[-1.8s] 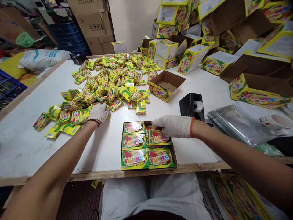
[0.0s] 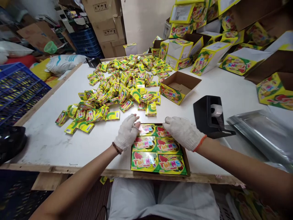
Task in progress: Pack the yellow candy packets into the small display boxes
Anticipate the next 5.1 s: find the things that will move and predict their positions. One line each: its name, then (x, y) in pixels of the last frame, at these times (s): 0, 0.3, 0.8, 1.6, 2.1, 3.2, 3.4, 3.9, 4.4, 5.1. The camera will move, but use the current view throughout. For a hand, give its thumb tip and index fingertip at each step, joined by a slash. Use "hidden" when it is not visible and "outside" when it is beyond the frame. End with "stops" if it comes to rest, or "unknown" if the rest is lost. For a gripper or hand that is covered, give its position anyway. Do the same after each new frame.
small stack of yellow candy packets: (113, 115) (112, 114) (145, 122) (148, 126) (146, 127) (146, 127) (146, 127) (146, 127) (147, 125) (155, 127)
left hand: (136, 123)/(139, 117) (114, 119)/(116, 113) (142, 119)/(147, 115) (145, 125)/(150, 118) (144, 125)/(150, 117) (143, 125)/(149, 117) (143, 125)/(150, 118) (146, 128)/(151, 121) (148, 127)/(152, 122) (160, 130)/(162, 126)
right hand: (169, 128)/(167, 129) (167, 132)/(163, 130) (170, 135)/(164, 131) (172, 137)/(168, 135) (175, 124)/(170, 123) (181, 134)/(173, 134) (184, 133)/(175, 130) (183, 135)/(176, 133) (174, 127)/(173, 126) (175, 120)/(168, 107)

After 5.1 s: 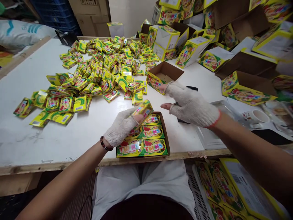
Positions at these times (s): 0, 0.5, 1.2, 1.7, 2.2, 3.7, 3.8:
small stack of yellow candy packets: (142, 112) (145, 140) (139, 132) (139, 132) (139, 132) hidden hidden
small stack of yellow candy packets: (81, 104) (81, 104) (79, 104) (81, 103) hidden (161, 93) (158, 97)
left hand: (147, 115)/(149, 113) (142, 158)/(146, 139) (90, 112)/(87, 102) (87, 99)/(83, 106) (126, 112)/(123, 104) (140, 103)/(142, 107) (136, 106)/(138, 109)

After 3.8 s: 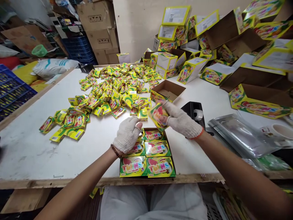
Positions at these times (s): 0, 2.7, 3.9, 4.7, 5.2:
clear plastic lid: (240, 134) (248, 133) (147, 152) stops
small stack of yellow candy packets: (160, 115) (152, 135) hidden hidden hidden
left hand: (141, 123)/(142, 125) (151, 161)/(152, 144) (128, 127)/(126, 133) (170, 158)/(169, 138) (170, 164)/(169, 139)
right hand: (156, 117)/(151, 108) (244, 124)/(249, 131) (158, 129)/(159, 130) (175, 176)/(170, 159) (213, 135)/(210, 137)

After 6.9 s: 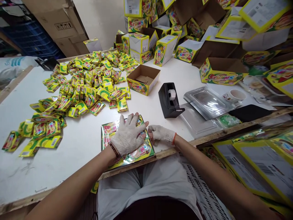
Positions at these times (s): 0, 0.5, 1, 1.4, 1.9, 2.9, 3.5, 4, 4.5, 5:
yellow display box of candy packets: (127, 141) (125, 139) (125, 123) (126, 123) (125, 123) (125, 124) (125, 123) (126, 122) (127, 123) (130, 124)
clear plastic lid: (127, 140) (125, 138) (125, 122) (126, 121) (125, 122) (125, 123) (125, 122) (126, 121) (126, 121) (130, 123)
left hand: (144, 133)/(148, 123) (118, 164)/(126, 155) (127, 148)/(132, 142) (126, 144)/(130, 145) (125, 145)/(130, 145) (125, 146)/(130, 146) (124, 149)/(131, 140) (133, 138)/(131, 140) (107, 125)/(106, 119) (121, 152)/(129, 146)
right hand: (145, 136)/(150, 135) (150, 151)/(141, 144) (149, 131)/(140, 128) (179, 110)/(177, 106) unknown

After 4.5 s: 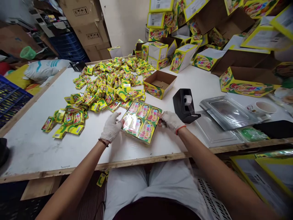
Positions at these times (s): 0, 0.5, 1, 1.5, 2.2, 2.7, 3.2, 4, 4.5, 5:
yellow display box of candy packets: (141, 122) (146, 123) (145, 120) (145, 118) (145, 118) (146, 116) (145, 117) (148, 118) stops
clear plastic lid: (141, 120) (146, 122) (145, 118) (145, 117) (146, 117) (146, 115) (145, 116) (148, 117) stops
left hand: (124, 121)/(124, 116) (134, 147)/(142, 143) (143, 142)/(148, 139) (144, 143)/(149, 138) (147, 141)/(152, 134) (152, 136)/(152, 136) (131, 120)/(126, 118) (136, 131)/(139, 129) (145, 133)/(147, 132) (147, 132)/(148, 132)
right hand: (154, 114)/(158, 117) (153, 142)/(146, 134) (195, 110)/(193, 114) (192, 122)/(194, 127) (154, 135)/(158, 143) (158, 132)/(161, 141) (158, 116)/(163, 116) (153, 136)/(147, 129) (160, 136)/(152, 132) (191, 111)/(191, 113)

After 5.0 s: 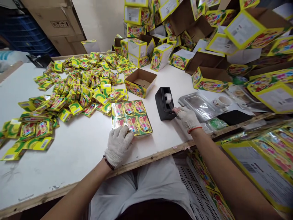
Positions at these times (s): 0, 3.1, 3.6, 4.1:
yellow display box of candy packets: (131, 119) outside outside outside
clear plastic lid: (131, 117) outside hidden outside
left hand: (132, 135)/(132, 134) (176, 164)/(175, 137) (132, 141)/(133, 139) (132, 139)/(134, 142)
right hand: (172, 108)/(172, 111) outside unknown

